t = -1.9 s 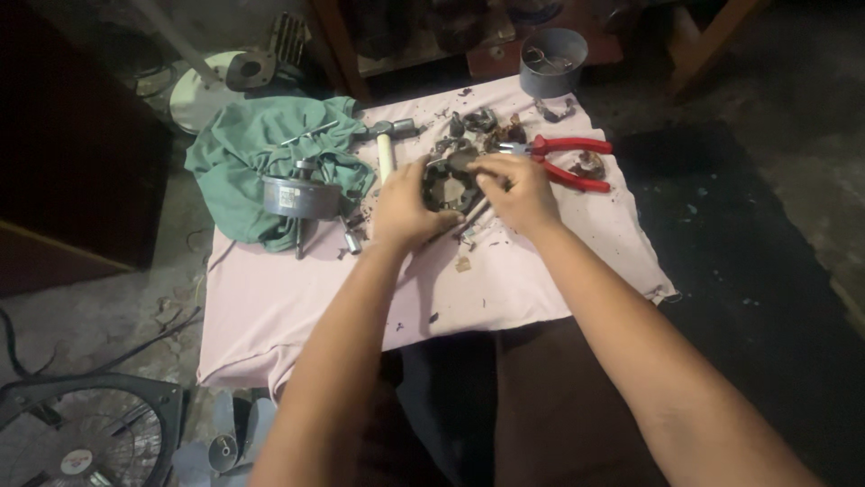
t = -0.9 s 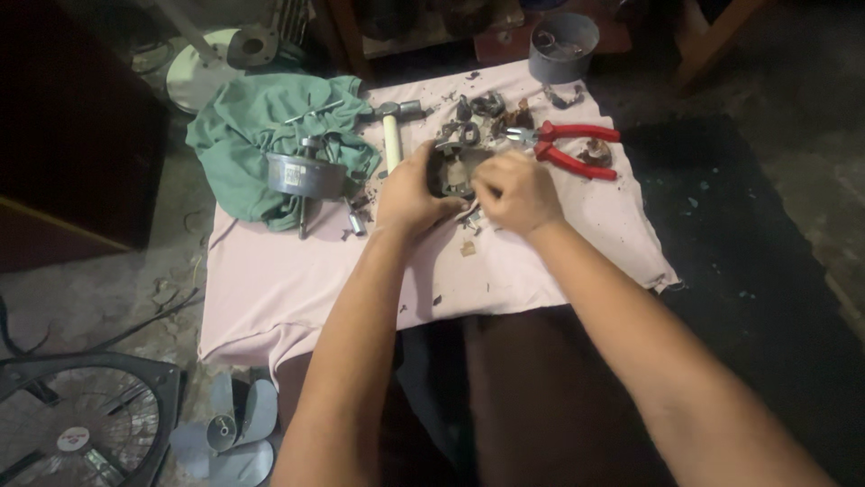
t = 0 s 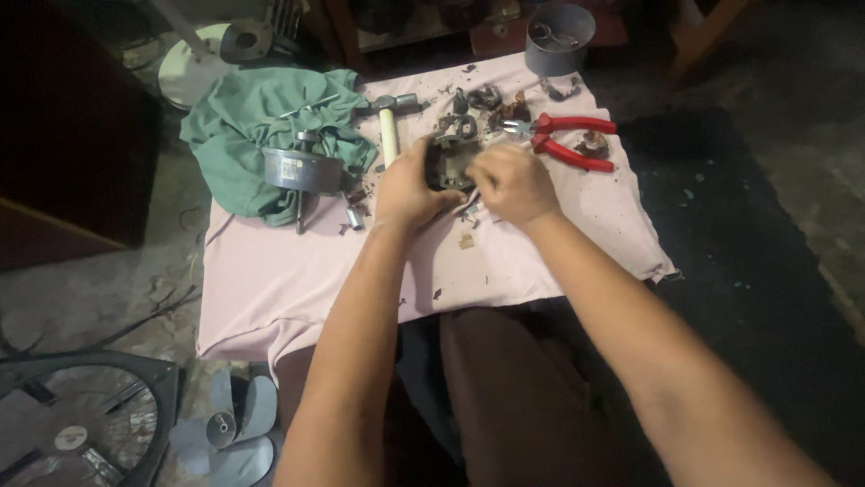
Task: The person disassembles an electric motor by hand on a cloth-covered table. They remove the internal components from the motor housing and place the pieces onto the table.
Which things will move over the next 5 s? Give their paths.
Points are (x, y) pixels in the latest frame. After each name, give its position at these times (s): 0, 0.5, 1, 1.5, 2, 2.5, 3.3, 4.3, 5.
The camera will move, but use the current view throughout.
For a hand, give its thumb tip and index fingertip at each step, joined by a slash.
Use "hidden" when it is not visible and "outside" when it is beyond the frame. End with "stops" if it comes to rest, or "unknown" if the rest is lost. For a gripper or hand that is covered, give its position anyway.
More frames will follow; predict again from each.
small gray-brown sandpaper piece: (462, 160) (476, 174) (484, 166) (481, 163) (456, 170) hidden hidden hidden hidden
right hand: (471, 173)/(474, 171) (466, 181)/(475, 173) (468, 170)/(471, 160) (472, 167)/(470, 151) (459, 181)/(453, 172) (454, 181)/(449, 174) (478, 160)/(471, 156) (467, 177)/(465, 173) (474, 165)/(471, 160)

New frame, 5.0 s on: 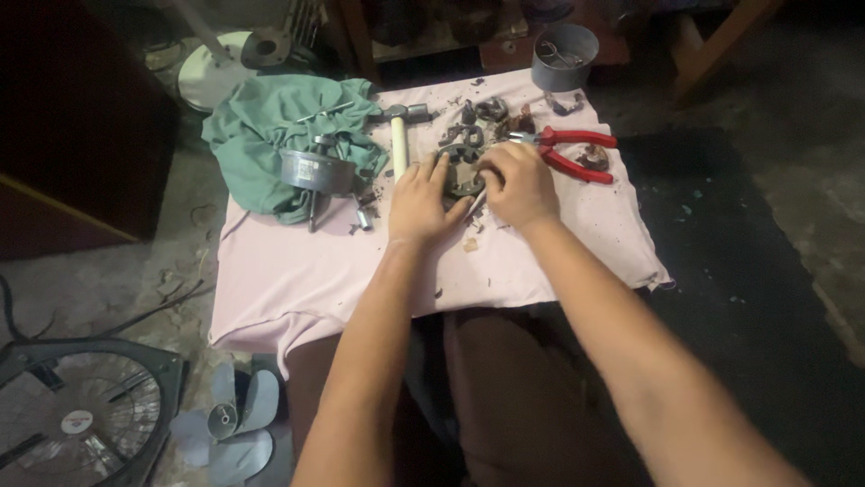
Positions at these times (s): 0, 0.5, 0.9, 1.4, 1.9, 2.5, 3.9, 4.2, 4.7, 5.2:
left hand: (468, 202)/(441, 154) (467, 201)/(440, 153) (469, 203)/(443, 159) (472, 201)/(443, 168) (474, 198)/(443, 159) (476, 195)/(444, 165) (470, 199)/(445, 158) (468, 201)/(442, 158) (471, 204)/(442, 160) (468, 204)/(455, 179)
right hand: (481, 176)/(478, 170) (482, 175)/(477, 169) (477, 189)/(477, 183) (474, 181)/(472, 176) (470, 191)/(475, 178) (472, 191)/(469, 176) (474, 185)/(470, 176) (474, 188)/(468, 181) (478, 180)/(474, 174) (483, 179)/(477, 174)

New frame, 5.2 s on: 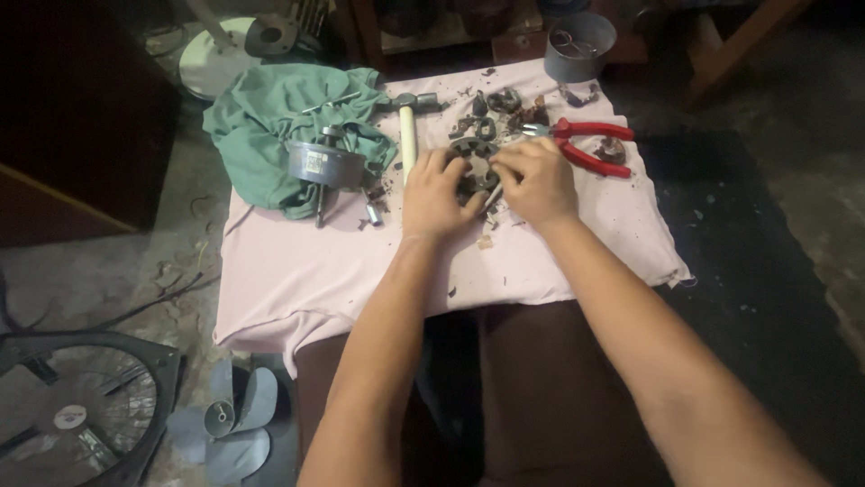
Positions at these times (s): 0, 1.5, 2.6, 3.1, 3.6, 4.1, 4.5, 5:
left hand: (480, 198)/(467, 172) (455, 193)/(460, 178) (473, 200)/(465, 183) (470, 199)/(464, 186) (472, 186)/(464, 170) (472, 191)/(466, 176) stops

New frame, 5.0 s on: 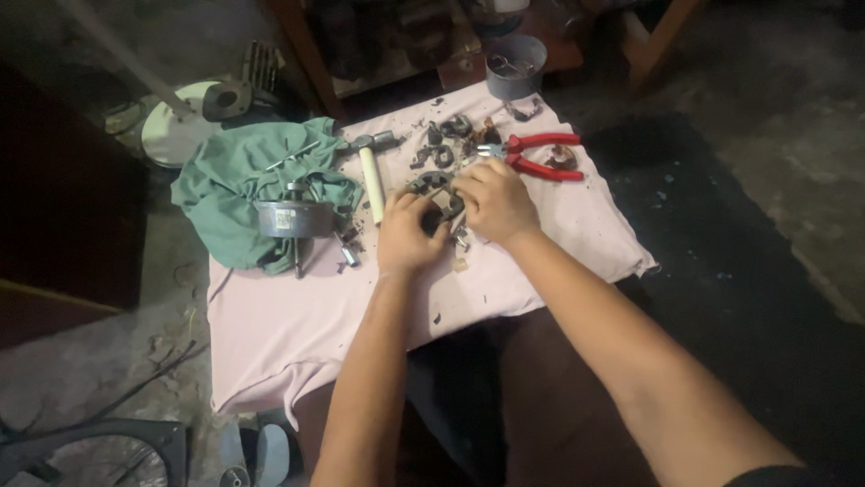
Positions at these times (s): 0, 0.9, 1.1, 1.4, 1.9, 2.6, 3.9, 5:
left hand: (445, 226)/(435, 210) (445, 231)/(439, 213) (445, 236)/(439, 215) (441, 235)/(438, 216) (434, 232)/(435, 213) (457, 239)/(445, 217) (445, 240)/(444, 215) (431, 199)/(407, 195)
right hand: (462, 198)/(451, 190) (459, 203)/(451, 198) (464, 203)/(455, 198) (475, 189)/(468, 179) (471, 192)/(466, 182) (465, 192)/(459, 185) (459, 204)/(449, 198) (467, 189)/(463, 178)

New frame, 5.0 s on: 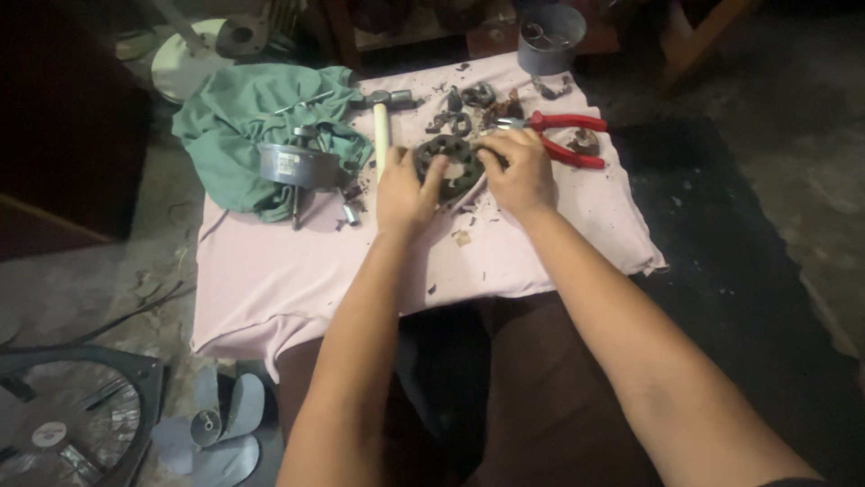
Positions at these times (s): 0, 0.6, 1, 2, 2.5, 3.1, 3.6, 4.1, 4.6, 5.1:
small gray-brown sandpaper piece: (488, 154) (492, 153) (483, 155) (468, 161) (465, 171) (468, 179) hidden hidden hidden hidden
left hand: (443, 159)/(419, 154) (459, 203)/(415, 129) (464, 203)/(413, 139) (461, 201)/(424, 142) (458, 201)/(424, 144) (461, 204)/(431, 146) (462, 204)/(429, 147) (460, 203)/(428, 147) (450, 195)/(425, 144) (463, 206)/(425, 146)
right hand: (482, 153)/(479, 141) (485, 156)/(494, 132) (483, 158)/(489, 137) (475, 166)/(473, 154) (477, 176)/(474, 171) (481, 182)/(478, 178) (479, 173)/(476, 171) (473, 176)/(470, 169) (450, 194)/(445, 189) (474, 153)/(465, 138)

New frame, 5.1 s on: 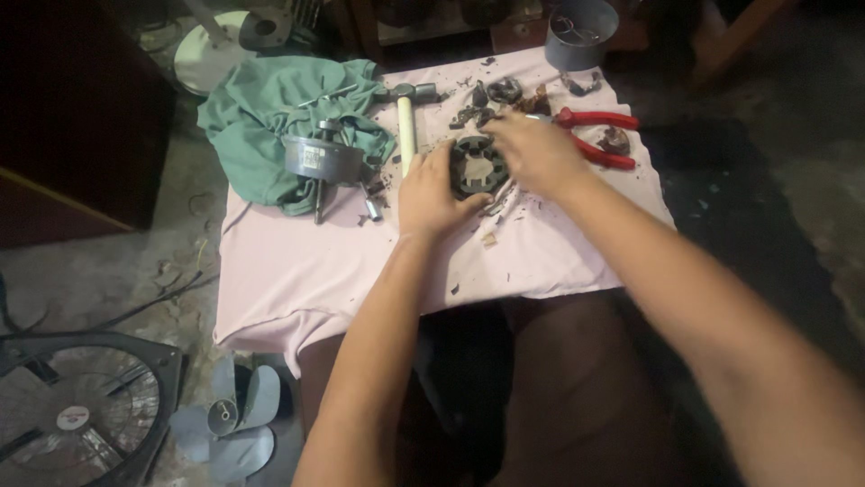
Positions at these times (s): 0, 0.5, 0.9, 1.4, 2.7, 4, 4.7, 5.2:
small gray-brown sandpaper piece: hidden hidden hidden (462, 151) hidden (479, 166) (460, 169) (481, 189)
left hand: (486, 199)/(449, 138) (482, 201)/(447, 141) (486, 200)/(449, 138) (457, 166)/(451, 158) (513, 218)/(463, 151) (468, 174)/(477, 169) (449, 172)/(458, 163) (462, 199)/(483, 189)
right hand: (498, 146)/(490, 130) (500, 165)/(480, 153) (517, 176)/(500, 165) (479, 162)/(480, 127) (494, 156)/(496, 145) stops

